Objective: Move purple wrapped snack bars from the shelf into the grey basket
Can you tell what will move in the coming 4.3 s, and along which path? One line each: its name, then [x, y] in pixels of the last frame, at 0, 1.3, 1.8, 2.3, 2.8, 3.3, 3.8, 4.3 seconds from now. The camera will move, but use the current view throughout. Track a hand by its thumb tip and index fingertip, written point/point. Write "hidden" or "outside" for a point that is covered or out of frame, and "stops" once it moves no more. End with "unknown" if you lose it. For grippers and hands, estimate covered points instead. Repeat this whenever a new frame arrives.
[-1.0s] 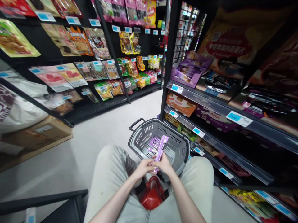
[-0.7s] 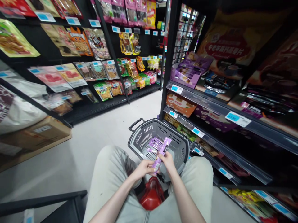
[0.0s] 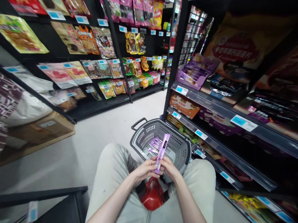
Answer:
purple wrapped snack bar: hidden hidden hidden hidden hidden [193, 63] [203, 99] [166, 153]
right hand: [158, 159]/[155, 160] [191, 82]/[190, 82] [197, 75]/[195, 78] [195, 79]/[197, 80] [193, 80]/[194, 80] [194, 70]/[197, 69] [195, 102]/[195, 101] [164, 157]/[162, 153]

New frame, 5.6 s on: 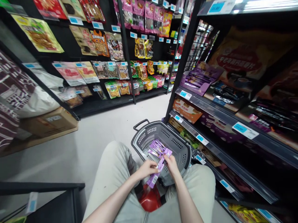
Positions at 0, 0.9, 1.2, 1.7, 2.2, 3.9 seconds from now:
purple wrapped snack bar: [160, 168] [158, 167] [156, 169] [149, 159] [153, 152] hidden
left hand: [161, 171]/[155, 172] [160, 170]/[156, 172] [155, 159]/[158, 158] [145, 149]/[146, 149] [142, 148]/[142, 148] unknown
right hand: [163, 155]/[161, 159] [158, 157]/[160, 154] [155, 161]/[158, 154] [149, 167]/[149, 161] [164, 156]/[163, 156] [194, 87]/[196, 88]

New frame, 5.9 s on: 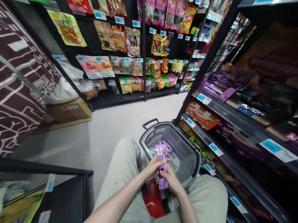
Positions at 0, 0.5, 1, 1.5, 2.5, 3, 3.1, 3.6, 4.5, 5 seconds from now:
purple wrapped snack bar: [163, 166] [160, 163] [160, 159] [161, 165] [174, 159] [175, 160] [175, 160] [180, 159] [183, 169] [175, 159]
purple wrapped snack bar: [161, 166] [156, 163] [155, 160] [153, 163] [153, 165] [158, 168] [158, 169] [158, 169] [161, 177] [153, 165]
left hand: [166, 160]/[167, 158] [162, 156]/[161, 156] [162, 156]/[159, 152] [158, 153]/[158, 152] [161, 159]/[161, 154] [164, 162]/[164, 158] [165, 163]/[165, 159] [167, 166]/[166, 161] [172, 176]/[170, 171] [160, 157]/[159, 155]
right hand: [159, 170]/[160, 164] [161, 169]/[160, 168] [163, 166]/[163, 167] [159, 168]/[161, 170] [189, 159]/[188, 158] [177, 160]/[181, 160] [174, 161]/[178, 160] [179, 159]/[178, 162] [198, 161]/[196, 161] [190, 161]/[190, 160]

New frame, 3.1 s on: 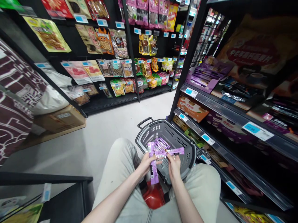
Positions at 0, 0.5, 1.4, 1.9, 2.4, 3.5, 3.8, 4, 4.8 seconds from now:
purple wrapped snack bar: [169, 152] [173, 151] [176, 159] [168, 151] [166, 152] [173, 158] [171, 152] [167, 152] [162, 145]
purple wrapped snack bar: [153, 163] [153, 163] [156, 170] [149, 160] [145, 157] [151, 161] [149, 158] [147, 157] [149, 159]
left hand: [159, 156]/[160, 153] [161, 159]/[160, 155] [166, 168]/[165, 163] [154, 151]/[154, 150] [152, 149]/[150, 149] [157, 165]/[157, 162] [156, 155]/[156, 153] [153, 149]/[152, 147] [153, 150]/[153, 148]
right hand: [168, 153]/[172, 153] [172, 151]/[172, 154] [190, 151]/[189, 151] [183, 151]/[183, 151] [178, 154]/[179, 152] [187, 153]/[190, 156] [184, 153]/[185, 152] [180, 154]/[180, 152] [172, 150]/[172, 151]

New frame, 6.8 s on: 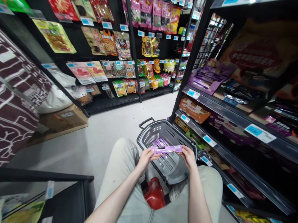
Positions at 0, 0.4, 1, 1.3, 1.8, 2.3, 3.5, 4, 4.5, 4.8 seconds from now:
purple wrapped snack bar: [166, 149] [165, 149] [164, 149] [163, 150] [164, 152] [164, 163] [160, 156] [150, 149] [151, 146] [161, 148]
left hand: [156, 150]/[157, 149] [157, 151]/[155, 144] [155, 150]/[153, 149] [155, 150]/[152, 151] [156, 151]/[153, 151] [164, 171]/[165, 166] [164, 161]/[164, 155] [152, 147]/[152, 147] stops
right hand: [181, 148]/[180, 146] [180, 149]/[180, 144] [178, 152]/[178, 145] [178, 150]/[178, 146] [178, 149]/[178, 148] [173, 150]/[172, 146] [159, 155]/[160, 151] [153, 161]/[154, 152] [163, 152]/[163, 150] [175, 149]/[174, 149]

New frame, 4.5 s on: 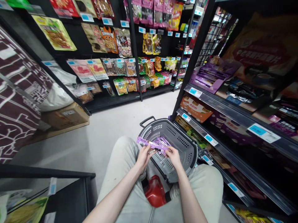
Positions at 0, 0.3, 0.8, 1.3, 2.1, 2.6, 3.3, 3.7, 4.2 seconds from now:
purple wrapped snack bar: [152, 145] [162, 147] [170, 148] [168, 149] [169, 148] [170, 156] [167, 162] [169, 158] [168, 154]
left hand: [151, 144]/[151, 146] [151, 145]/[152, 145] [157, 148]/[159, 150] [155, 146]/[155, 149] [155, 148]/[157, 149] [162, 165]/[164, 155] [162, 178]/[161, 173] [162, 168]/[162, 164] [152, 148]/[153, 147]
right hand: [164, 150]/[164, 149] [176, 148]/[174, 147] [184, 145]/[183, 146] [182, 147]/[182, 147] [185, 147]/[183, 146] [182, 147]/[184, 145] [177, 148]/[177, 145] [180, 150]/[180, 147] [179, 155]/[177, 154]

